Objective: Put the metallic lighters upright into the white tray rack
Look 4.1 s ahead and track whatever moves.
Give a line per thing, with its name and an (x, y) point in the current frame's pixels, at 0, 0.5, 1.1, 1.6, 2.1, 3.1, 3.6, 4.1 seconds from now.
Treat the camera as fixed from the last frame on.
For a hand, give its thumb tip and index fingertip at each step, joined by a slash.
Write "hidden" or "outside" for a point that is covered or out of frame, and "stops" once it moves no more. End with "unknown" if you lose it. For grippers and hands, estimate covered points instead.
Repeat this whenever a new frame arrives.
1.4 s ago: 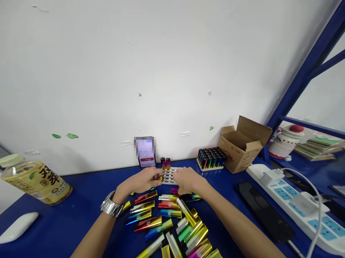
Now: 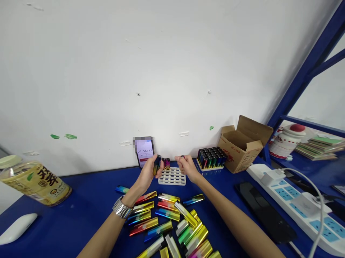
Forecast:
blue and gold lighter: (157, 165) (157, 167) (160, 162) (162, 164) (163, 163) stops
pink and gold lighter: (182, 160) (182, 162) (179, 159) (172, 164) stops
red and gold lighter: (146, 197) (146, 197) (146, 197) (146, 197) (146, 197) (146, 197) (146, 199) (159, 171)
silver and gold lighter: (169, 198) (169, 198) (169, 198) (169, 198) (169, 198) (169, 198) (167, 196) (172, 172)
left hand: (160, 154)/(163, 167) (159, 158)/(158, 172) (161, 154)/(163, 162) (164, 161)/(161, 163) (162, 164)/(164, 162) (164, 169)/(164, 171) (146, 199)/(149, 194) (164, 168)/(159, 169)
right hand: (175, 157)/(183, 164) (176, 162)/(184, 167) (178, 151)/(175, 157) (168, 165)/(173, 167) (168, 166)/(170, 165) (172, 164)/(172, 165) (168, 202)/(171, 197) (169, 170)/(170, 167)

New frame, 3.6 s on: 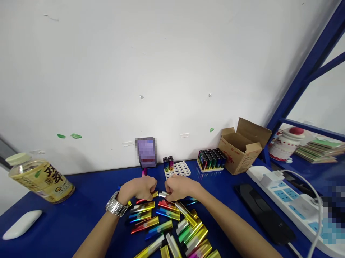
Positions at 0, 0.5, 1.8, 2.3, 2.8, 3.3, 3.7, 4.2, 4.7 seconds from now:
red and gold lighter: (147, 197) (160, 170) (156, 157) (156, 160) (158, 165) (157, 163) (165, 164) stops
silver and gold lighter: (167, 196) (173, 172) (173, 165) (178, 164) (179, 164) (180, 163) (174, 164) (172, 166) (172, 167)
left hand: (147, 198)/(150, 194) (165, 168)/(160, 169) (160, 158)/(158, 157) (162, 158)/(162, 160) (163, 163)/(157, 171) (163, 159)/(159, 166) (169, 164)/(167, 168) (165, 166)/(164, 171) (163, 168)/(165, 169)
right hand: (168, 201)/(172, 196) (170, 170)/(170, 167) (168, 164)/(170, 163) (175, 154)/(178, 167) unknown

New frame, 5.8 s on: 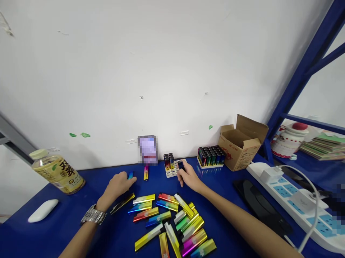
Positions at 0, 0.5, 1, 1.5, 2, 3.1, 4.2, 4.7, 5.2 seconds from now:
blue and gold lighter: (130, 177) (160, 165) (163, 166) (161, 165) (165, 163) (166, 165) stops
blue and gold lighter: (181, 168) (184, 171) (185, 170) (185, 170) (180, 162) (174, 164) stops
pink and gold lighter: (146, 172) (146, 172) (146, 172) (146, 172) (146, 172) (146, 172) (156, 171) (159, 165) (161, 166)
silver and gold lighter: (184, 206) (184, 206) (184, 206) (184, 206) (184, 206) (184, 206) (176, 171) (180, 171) (182, 171)
left hand: (134, 175)/(128, 181) (167, 160)/(163, 168) (167, 161)/(163, 172) (166, 161)/(163, 171) (169, 161)/(165, 167) (167, 167)/(165, 170) (162, 170)/(157, 171) (168, 160)/(161, 169) (162, 157)/(166, 168)
right hand: (178, 172)/(177, 168) (176, 169)/(185, 177) (179, 170)/(186, 176) (177, 166)/(184, 176) (181, 162)/(177, 161) (170, 164)/(175, 163) (173, 174)/(176, 180) (173, 166)/(184, 177) (175, 169)/(184, 177)

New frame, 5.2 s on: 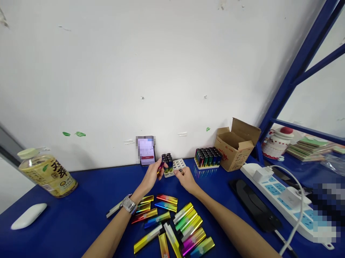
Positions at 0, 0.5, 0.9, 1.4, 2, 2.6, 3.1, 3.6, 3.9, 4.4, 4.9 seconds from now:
silver and gold lighter: (181, 172) (181, 171) (182, 171) (181, 171) (180, 167) (177, 167) (174, 166) stops
silver and gold lighter: (146, 199) (146, 199) (146, 199) (146, 199) (146, 199) (146, 199) (146, 199) (146, 199) (150, 189) (156, 168) (161, 167)
red and gold lighter: (167, 199) (167, 199) (167, 199) (167, 199) (167, 199) (167, 199) (167, 199) (167, 199) (168, 194) (180, 172) (184, 174)
left hand: (162, 158)/(165, 169) (166, 162)/(158, 169) (163, 162)/(155, 171) (161, 162)/(156, 171) (166, 166)/(165, 171) (165, 167)/(164, 171) (168, 168)/(166, 173) (148, 192)/(148, 191) (148, 193)/(149, 190) (161, 169)/(157, 167) (168, 165)/(164, 168)
right hand: (174, 170)/(183, 178) (176, 169)/(183, 178) (176, 169)/(183, 177) (173, 168)/(181, 178) (177, 167)/(174, 165) (176, 166)/(172, 164) (176, 168)/(172, 163) (171, 181)/(174, 184) (170, 198)/(171, 194) (179, 173)/(178, 173) (182, 165)/(183, 175)

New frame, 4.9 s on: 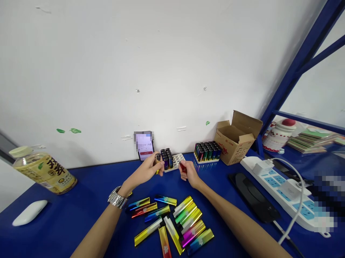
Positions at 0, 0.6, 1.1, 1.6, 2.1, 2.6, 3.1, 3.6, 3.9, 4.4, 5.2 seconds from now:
red and gold lighter: (183, 168) (185, 166) (183, 163) (187, 166) (186, 166) (186, 166) (185, 165) (185, 165) (185, 164) (177, 153) (171, 153)
left hand: (166, 160)/(162, 163) (167, 162)/(159, 169) (169, 159)/(164, 164) (167, 159)/(157, 170) (166, 163)/(155, 170) (167, 160)/(156, 170) (164, 161)/(156, 170) (165, 161)/(156, 170) (166, 160)/(156, 170) (165, 154)/(155, 167) (159, 155)/(162, 160)
right hand: (181, 160)/(182, 169) (183, 159)/(185, 169) (183, 156)/(179, 158) (187, 155)/(186, 170) (185, 158)/(186, 166) (185, 158)/(186, 166) (186, 158)/(186, 167) (185, 158)/(186, 167) (185, 154)/(184, 166) (174, 152)/(173, 152) (172, 155)/(169, 148)

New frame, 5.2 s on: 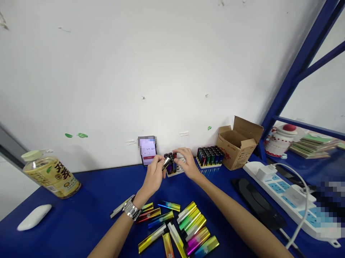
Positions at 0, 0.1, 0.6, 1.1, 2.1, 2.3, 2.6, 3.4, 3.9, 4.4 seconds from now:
silver and gold lighter: (166, 163) (169, 162) (182, 159) (176, 159) stops
silver and gold lighter: (122, 206) (122, 206) (124, 205) (136, 190) (162, 164) (161, 166) (161, 169) (162, 171) (162, 170) (160, 166)
blue and gold lighter: (169, 206) (169, 206) (169, 206) (169, 206) (179, 175) (183, 164) (189, 170) (190, 173) (189, 173) (185, 164)
left hand: (163, 160)/(166, 164) (165, 160)/(166, 162) (133, 192)/(128, 197) (137, 189)/(134, 191) (165, 157)/(163, 168) (166, 162)/(159, 174) (167, 167)/(160, 177) (167, 168)/(158, 177) (167, 167)/(159, 177) (167, 160)/(163, 172)
right hand: (176, 159)/(172, 153) (169, 165)/(166, 166) (182, 158)/(180, 158) (179, 160)/(176, 160) (176, 176)/(177, 173) (182, 167)/(182, 165) (189, 162)/(187, 171) (188, 167)/(190, 178) (188, 165)/(189, 178) (186, 160)/(183, 162)

